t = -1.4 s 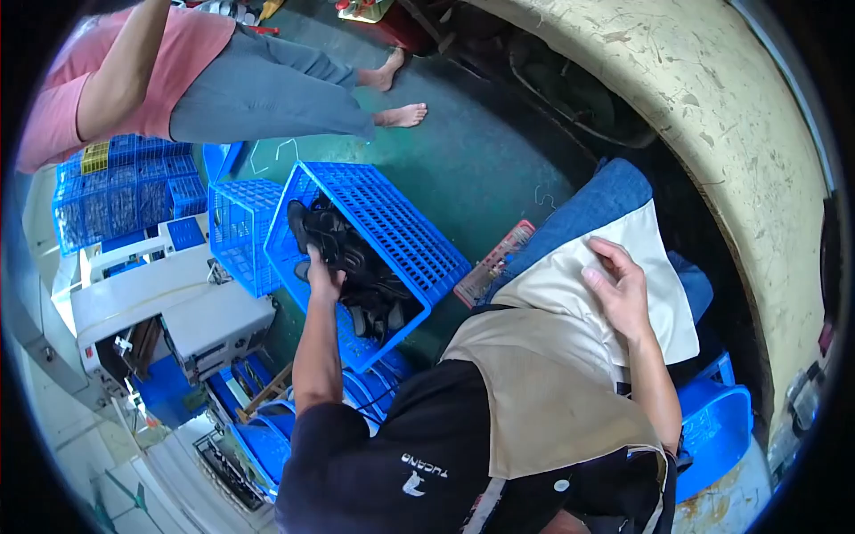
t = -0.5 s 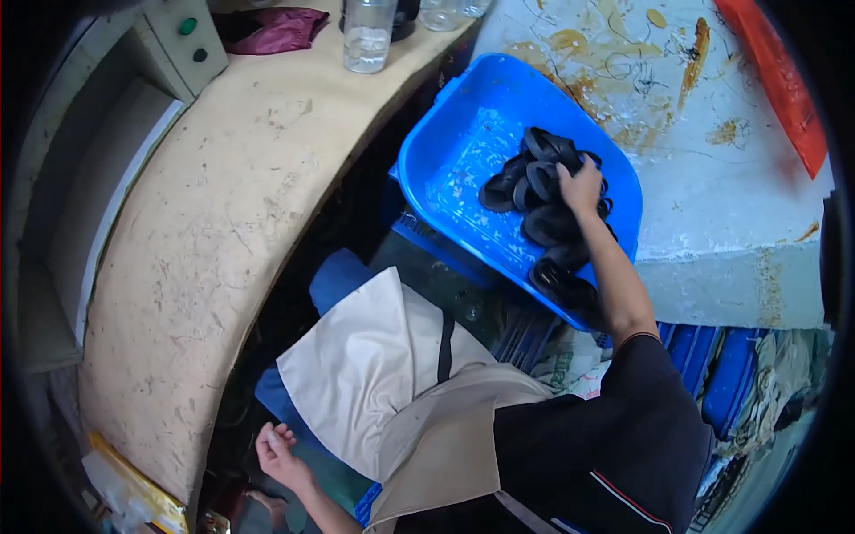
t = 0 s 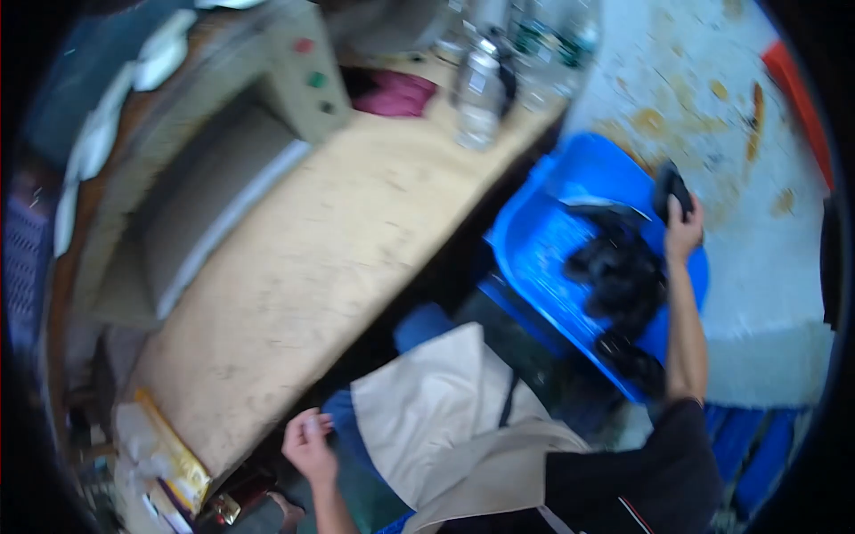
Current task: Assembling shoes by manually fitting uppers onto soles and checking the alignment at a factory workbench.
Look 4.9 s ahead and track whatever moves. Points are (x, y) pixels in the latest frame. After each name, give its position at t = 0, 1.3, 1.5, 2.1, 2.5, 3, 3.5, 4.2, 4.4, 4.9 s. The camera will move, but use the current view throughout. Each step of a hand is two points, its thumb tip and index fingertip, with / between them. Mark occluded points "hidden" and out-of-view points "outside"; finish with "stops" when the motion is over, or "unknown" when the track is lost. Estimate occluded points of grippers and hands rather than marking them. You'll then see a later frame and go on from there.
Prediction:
black strapped sandal upper with white underside: (671, 194) (352, 521) (341, 507) (329, 532) (377, 425) (367, 433) (352, 436) (357, 430) (374, 439) (388, 439)
black sole with white inner face: hidden hidden (243, 370) (290, 338) (390, 376) (406, 410) (395, 433) (391, 440) (399, 458) (395, 469)
left hand: (313, 418)/(316, 409) (322, 519)/(303, 509) (318, 507)/(301, 497) outside (328, 439)/(312, 423) (321, 439)/(327, 418) (330, 445)/(342, 429) (340, 453)/(350, 435) (347, 468)/(357, 447) (370, 478)/(374, 450)

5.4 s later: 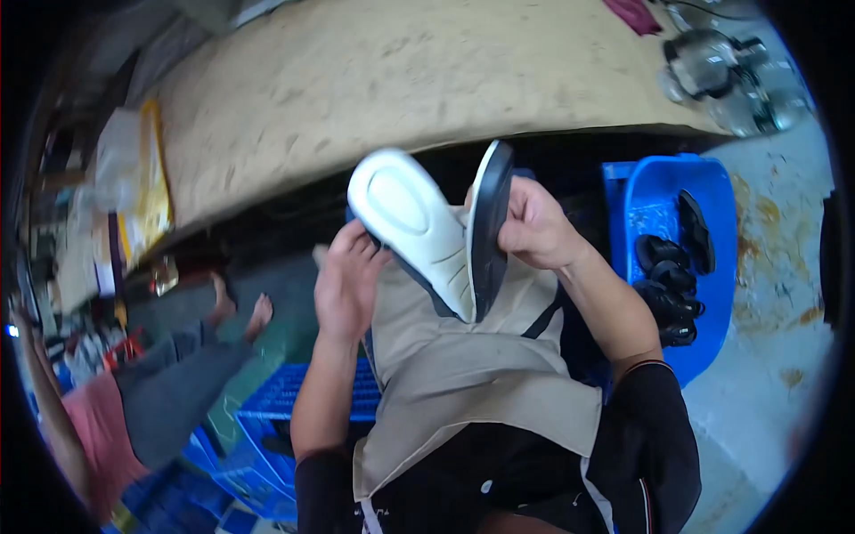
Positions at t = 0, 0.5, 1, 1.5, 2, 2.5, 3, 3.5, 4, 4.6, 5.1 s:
black strapped sandal upper with white underside: (414, 234) (389, 270) (388, 279) (397, 281) (432, 264) (485, 255) (500, 208) (418, 309) (392, 308) (440, 273) (433, 264)
black sole with white inner face: (489, 230) (430, 276) (421, 277) (424, 272) (454, 248) (496, 246) (529, 228) (385, 303) (370, 315) (417, 273) (413, 267)
left hand: (344, 255)/(367, 225) (345, 241)/(369, 232) (350, 243)/(369, 242) (358, 212)/(378, 220) (424, 244)/(439, 245) (475, 278)/(463, 241) (527, 311)/(480, 223) (413, 324)/(347, 296) (358, 289)/(348, 261) (411, 247)/(410, 226) (405, 243)/(399, 226)
right hand: (502, 233)/(462, 200) (434, 281)/(421, 227) (430, 283)/(413, 224) (432, 280)/(417, 214) (449, 260)/(447, 194) (494, 290)/(500, 204) (563, 261)/(564, 183) (477, 342)/(461, 271) (390, 267)/(380, 260) (445, 236)/(441, 242) (426, 319)/(427, 311)

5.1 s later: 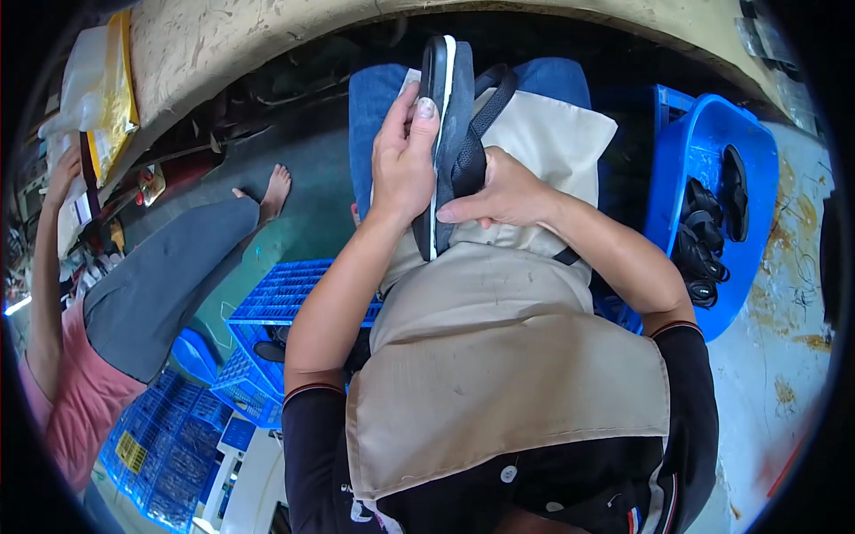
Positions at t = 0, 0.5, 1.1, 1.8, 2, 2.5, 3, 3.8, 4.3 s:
black strapped sandal upper with white underside: (461, 147) (471, 120) (499, 131) (496, 129) (492, 129) (483, 126) (514, 134) (537, 153) (562, 155)
black sole with white inner face: (433, 147) (446, 104) (489, 129) (492, 133) (491, 133) (482, 129) (513, 140) (528, 152) (546, 154)
left hand: (425, 115)/(417, 95) (400, 93)/(435, 62) (417, 66)/(413, 40) (435, 24)/(460, 40) (440, 20)/(457, 33) (422, 35)/(445, 41) (482, 10)/(483, 56) (524, 60)/(517, 115) (501, 158)/(505, 159)
right hand: (444, 219)/(446, 209) (547, 3)/outside (511, 50)/(519, 27) (499, 11)/(517, 55) (471, 1)/(505, 53) (457, 30)/(483, 83) (521, 41)/(511, 71) (550, 115)/(540, 111) (600, 112)/(569, 109)

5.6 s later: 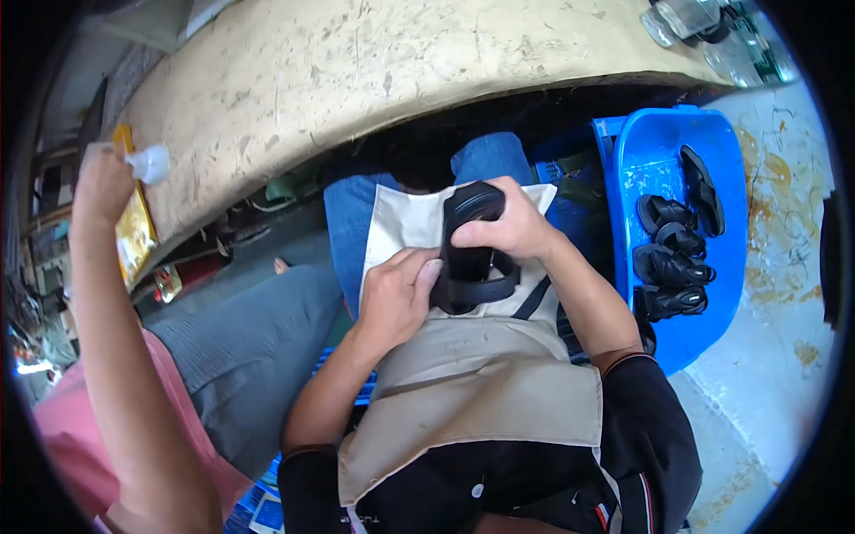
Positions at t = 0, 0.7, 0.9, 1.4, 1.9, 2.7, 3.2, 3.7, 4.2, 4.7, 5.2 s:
black strapped sandal upper with white underside: (472, 254) (407, 278) (409, 303) (296, 288) (391, 247) (391, 238) (393, 249) (379, 250) (382, 292) (381, 299) (447, 259)
black sole with white inner face: (468, 254) (407, 278) (409, 303) (296, 288) (388, 244) (391, 238) (393, 249) (380, 246) (383, 284) (383, 285) (445, 254)
left hand: (430, 264)/(440, 251) (354, 207)/(364, 219) (363, 242)/(362, 248) (203, 269)/(211, 280) (340, 220)/(318, 181) (338, 180)/(356, 193) (330, 190)/(353, 185) (297, 218)/(339, 201) (269, 278)/(320, 243) (265, 291)/(320, 272) (401, 229)/(403, 205)
right hand: (460, 233)/(461, 217) (377, 272)/(407, 251) (383, 296)/(396, 268) (416, 257)/(397, 214) (388, 203)/(372, 159) (376, 166)/(392, 187) (339, 160)/(390, 177) (338, 184)/(388, 206) (335, 232)/(373, 250) (384, 271)/(402, 286) (421, 220)/(413, 218)

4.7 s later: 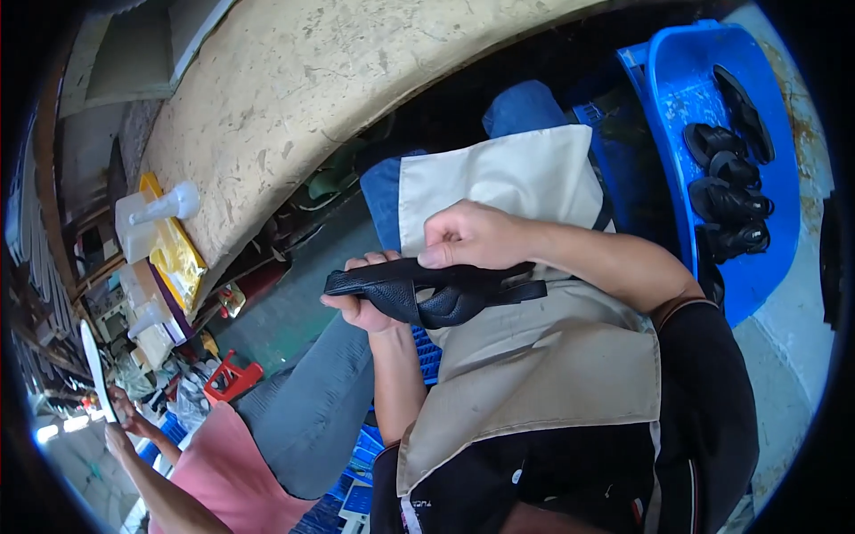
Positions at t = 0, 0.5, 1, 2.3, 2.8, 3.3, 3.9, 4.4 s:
black strapped sandal upper with white underside: (427, 291) (480, 245) (471, 254) (499, 207) (512, 205) (528, 202) (539, 200) (546, 203)
black sole with white inner face: (427, 276) (476, 241) (469, 255) (496, 208) (509, 206) (523, 203) (532, 202) (539, 204)
left hand: (314, 304)/(362, 276) (425, 224)/(423, 197) (407, 223)/(415, 222) (441, 161)/(465, 168) (448, 158)/(474, 164) (477, 179)/(497, 176) (493, 213)/(500, 211) (505, 206)/(510, 204)
right hand: (425, 263)/(447, 274) (439, 214)/(437, 209) (443, 220)/(444, 225) (475, 152)/(469, 165) (491, 131)/(476, 149) (520, 127)/(497, 150) (549, 118)/(520, 141) (563, 121)/(532, 141)

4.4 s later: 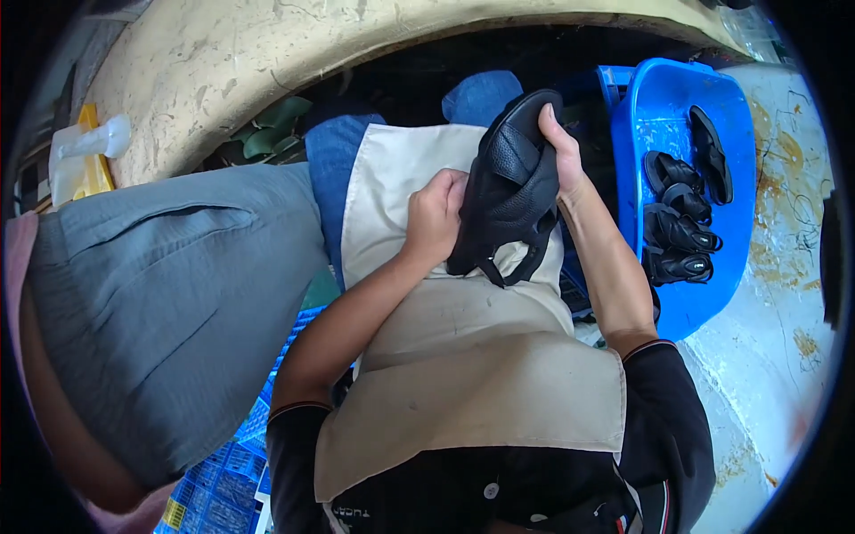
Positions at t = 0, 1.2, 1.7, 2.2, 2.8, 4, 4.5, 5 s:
black strapped sandal upper with white underside: (508, 187) (459, 191) (435, 214) (425, 203) (391, 176) (409, 197) (404, 237) (393, 86)
black sole with white inner face: (500, 187) (459, 191) (435, 214) (425, 203) (385, 172) (414, 200) (413, 236) (376, 94)
left hand: (460, 183)/(464, 183) (398, 94)/(414, 104) (372, 109)/(385, 129) (344, 91)/(351, 115) (296, 122)/(345, 110) (334, 163)/(386, 147) (356, 197)/(341, 239) (242, 216)/(263, 177)
right hand: (546, 106)/(507, 119) (440, 129)/(425, 157) (401, 164)/(409, 187) (377, 143)/(396, 163) (358, 60)/(358, 113) (392, 158)/(354, 108) (418, 166)/(373, 123) (540, 16)/(482, 44)

